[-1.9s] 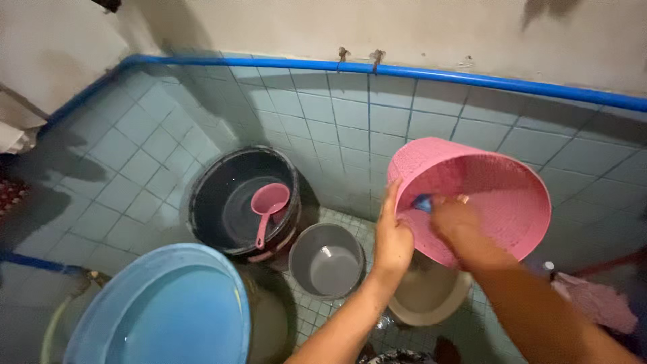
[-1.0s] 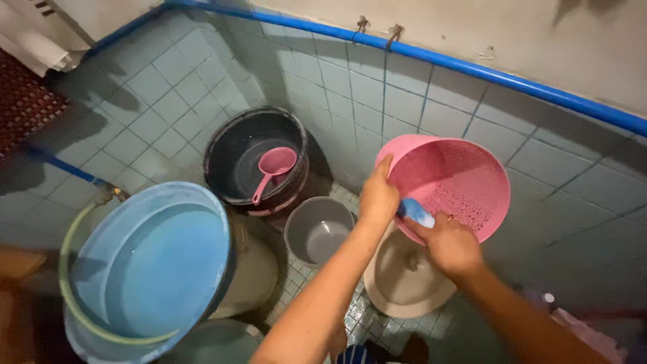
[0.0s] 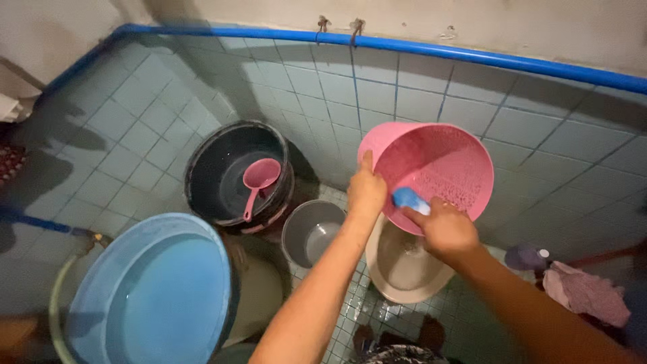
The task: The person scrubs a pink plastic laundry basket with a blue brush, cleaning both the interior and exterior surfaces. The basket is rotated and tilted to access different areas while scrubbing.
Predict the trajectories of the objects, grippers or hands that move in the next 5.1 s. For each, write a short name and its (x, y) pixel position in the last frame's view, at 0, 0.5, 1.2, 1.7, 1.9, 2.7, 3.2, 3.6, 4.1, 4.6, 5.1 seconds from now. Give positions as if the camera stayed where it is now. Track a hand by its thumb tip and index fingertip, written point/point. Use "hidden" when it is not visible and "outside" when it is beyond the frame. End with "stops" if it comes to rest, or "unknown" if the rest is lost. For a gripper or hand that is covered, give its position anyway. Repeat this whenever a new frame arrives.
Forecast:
pink plastic basket: (427, 177) (418, 177) (425, 184) (419, 180) (431, 168) (414, 173) (450, 191) (448, 193) (463, 191) (442, 180) (421, 178)
blue scrub brush: (410, 201) (420, 203) (416, 205) (411, 205) (416, 197) (412, 202) (409, 195) (415, 212) (408, 205) (404, 192) (395, 208)
left hand: (374, 176)/(365, 154) (371, 176)/(358, 151) (373, 183)/(362, 160) (367, 172)/(352, 160) (375, 173)/(369, 157) (373, 194)/(350, 169) (388, 208)/(371, 173) (380, 217)/(366, 177) (384, 212)/(371, 174) (374, 211)/(362, 172) (369, 208)/(352, 173)
right hand: (423, 233)/(404, 209) (419, 240)/(408, 205) (423, 238)/(405, 210) (407, 249)/(402, 212) (422, 230)/(407, 203) (423, 198)/(419, 190) (417, 211)/(428, 199) (415, 189)/(424, 192) (402, 185)/(392, 189) (409, 195)/(409, 195) (396, 200)/(384, 196)

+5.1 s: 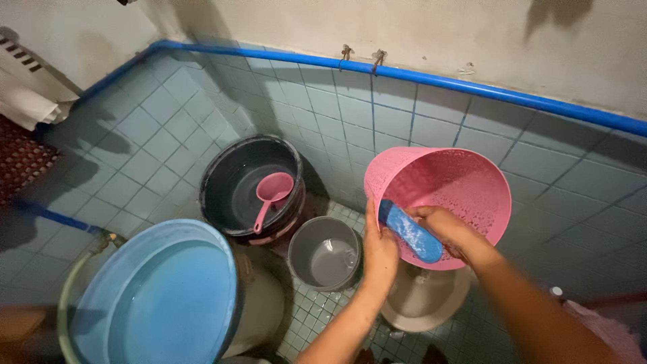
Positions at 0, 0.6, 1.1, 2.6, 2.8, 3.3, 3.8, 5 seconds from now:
pink plastic basket: (440, 204) (447, 200) (443, 191) (444, 199) (439, 174) (438, 172) (431, 171) (455, 226)
blue scrub brush: (410, 232) (420, 207) (401, 212) (422, 224) (418, 201) (414, 199) (407, 201) (485, 192)
left hand: (385, 231)/(370, 195) (388, 230)/(370, 192) (389, 216)/(374, 181) (386, 199)/(380, 172) (405, 201)/(380, 179) (401, 198)/(382, 176) (398, 202)/(368, 179) (437, 213)/(436, 211)
right hand: (413, 224)/(400, 219) (428, 218)/(425, 209) (398, 218)/(401, 200) (441, 244)/(423, 220) (426, 226)/(411, 201) (428, 222)/(414, 202) (426, 224)/(408, 205) (474, 212)/(499, 185)

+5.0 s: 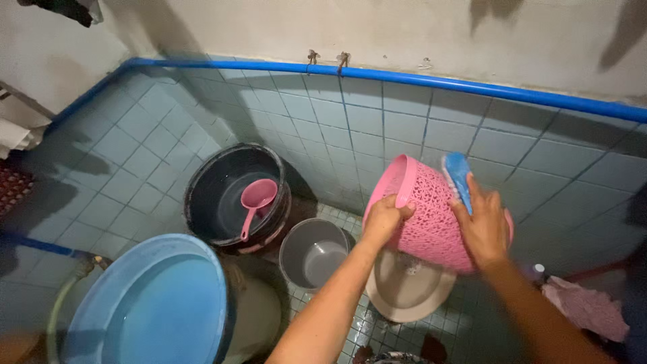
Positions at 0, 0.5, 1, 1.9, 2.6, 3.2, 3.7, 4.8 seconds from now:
pink plastic basket: (433, 215) (427, 214) (432, 216) (434, 192) (427, 186) (417, 196) (418, 215) (420, 202)
blue scrub brush: (457, 180) (484, 183) (461, 179) (511, 176) (509, 177) (464, 180) (460, 181) (503, 195)
left hand: (415, 204)/(414, 204) (396, 198)/(393, 199) (390, 199)/(393, 197) (398, 195)/(396, 186) (406, 206)/(408, 177) (391, 194)/(394, 187) (403, 216)/(404, 209) (408, 195)/(415, 181)
right hand: (448, 201)/(469, 172) (478, 202)/(495, 176) (464, 205)/(471, 176) (508, 182)/(515, 159) (500, 191)/(522, 167) (460, 206)/(476, 177) (460, 205)/(470, 178) (497, 207)/(508, 187)

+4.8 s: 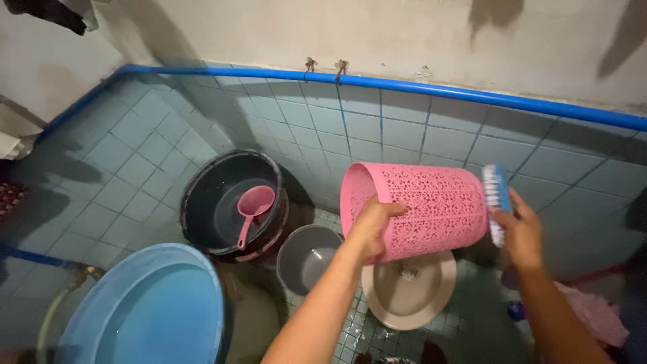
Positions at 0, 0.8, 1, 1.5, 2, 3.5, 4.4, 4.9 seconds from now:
pink plastic basket: (414, 210) (420, 202) (409, 204) (417, 215) (422, 224) (408, 216) (432, 206) (436, 215)
blue scrub brush: (496, 202) (422, 199) (479, 180) (474, 184) (485, 189) (421, 216) (433, 188) (445, 192)
left hand: (403, 203)/(409, 189) (380, 193)/(395, 195) (386, 201)/(400, 204) (391, 205)/(399, 213) (401, 220)/(404, 234) (386, 195)/(386, 207) (420, 218)/(425, 213) (427, 230)/(430, 221)
right hand: (490, 214)/(501, 193) (425, 226)/(431, 195) (472, 198)/(486, 169) (467, 205)/(475, 174) (487, 203)/(498, 180) (428, 242)/(436, 211) (439, 216)/(445, 185) (446, 217)/(456, 187)

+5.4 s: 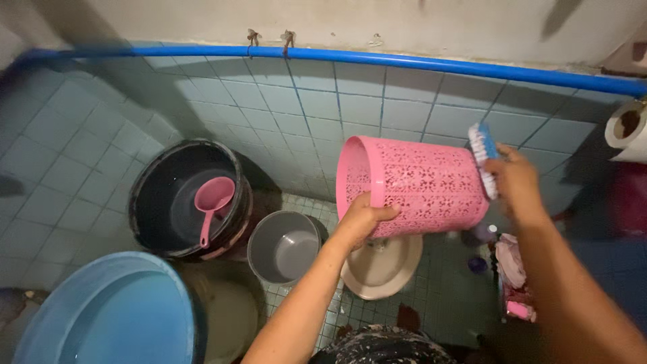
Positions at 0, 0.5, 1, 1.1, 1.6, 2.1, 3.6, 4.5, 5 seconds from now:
pink plastic basket: (411, 187) (401, 176) (387, 180) (386, 182) (389, 190) (403, 176) (397, 190) (385, 183) (374, 179)
blue scrub brush: (484, 159) (490, 163) (449, 166) (415, 170) (464, 164) (488, 161) (408, 170) (468, 180) (437, 177)
left hand: (398, 207)/(402, 196) (384, 171)/(384, 157) (385, 168)/(389, 160) (376, 169)/(380, 168) (352, 168)/(366, 163) (372, 164)/(383, 158) (363, 178)/(380, 176) (375, 196)/(368, 168) (370, 174)/(372, 166)
right hand: (486, 163)/(491, 144) (491, 165)/(486, 148) (440, 187)/(453, 156) (411, 192)/(424, 162) (454, 192)/(465, 162) (489, 166)/(487, 145) (407, 194)/(415, 161) (466, 181)/(456, 165) (430, 194)/(442, 165)

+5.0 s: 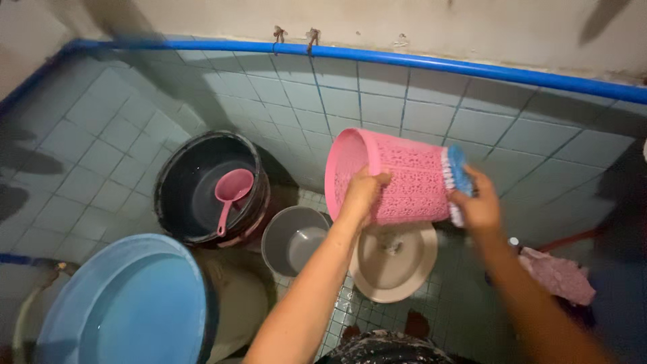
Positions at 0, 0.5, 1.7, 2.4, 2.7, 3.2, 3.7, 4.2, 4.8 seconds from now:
pink plastic basket: (392, 178) (394, 189) (409, 192) (395, 182) (399, 185) (406, 182) (416, 195) (398, 180) (420, 188)
blue scrub brush: (457, 180) (474, 178) (492, 174) (428, 180) (443, 176) (403, 188) (402, 177) (411, 166) (507, 168)
left hand: (388, 172)/(391, 165) (369, 174)/(375, 169) (391, 189)/(393, 172) (390, 175)/(393, 176) (372, 167)/(378, 169) (367, 166)/(368, 169) (385, 179)/(392, 192) (368, 174)/(381, 182) (395, 203)/(399, 212)
right hand: (448, 197)/(463, 168) (467, 194)/(483, 171) (491, 177)/(491, 159) (421, 202)/(436, 174) (437, 200)/(449, 169) (407, 219)/(412, 186) (409, 203)/(415, 173) (410, 193)/(419, 160) (507, 167)/(508, 150)

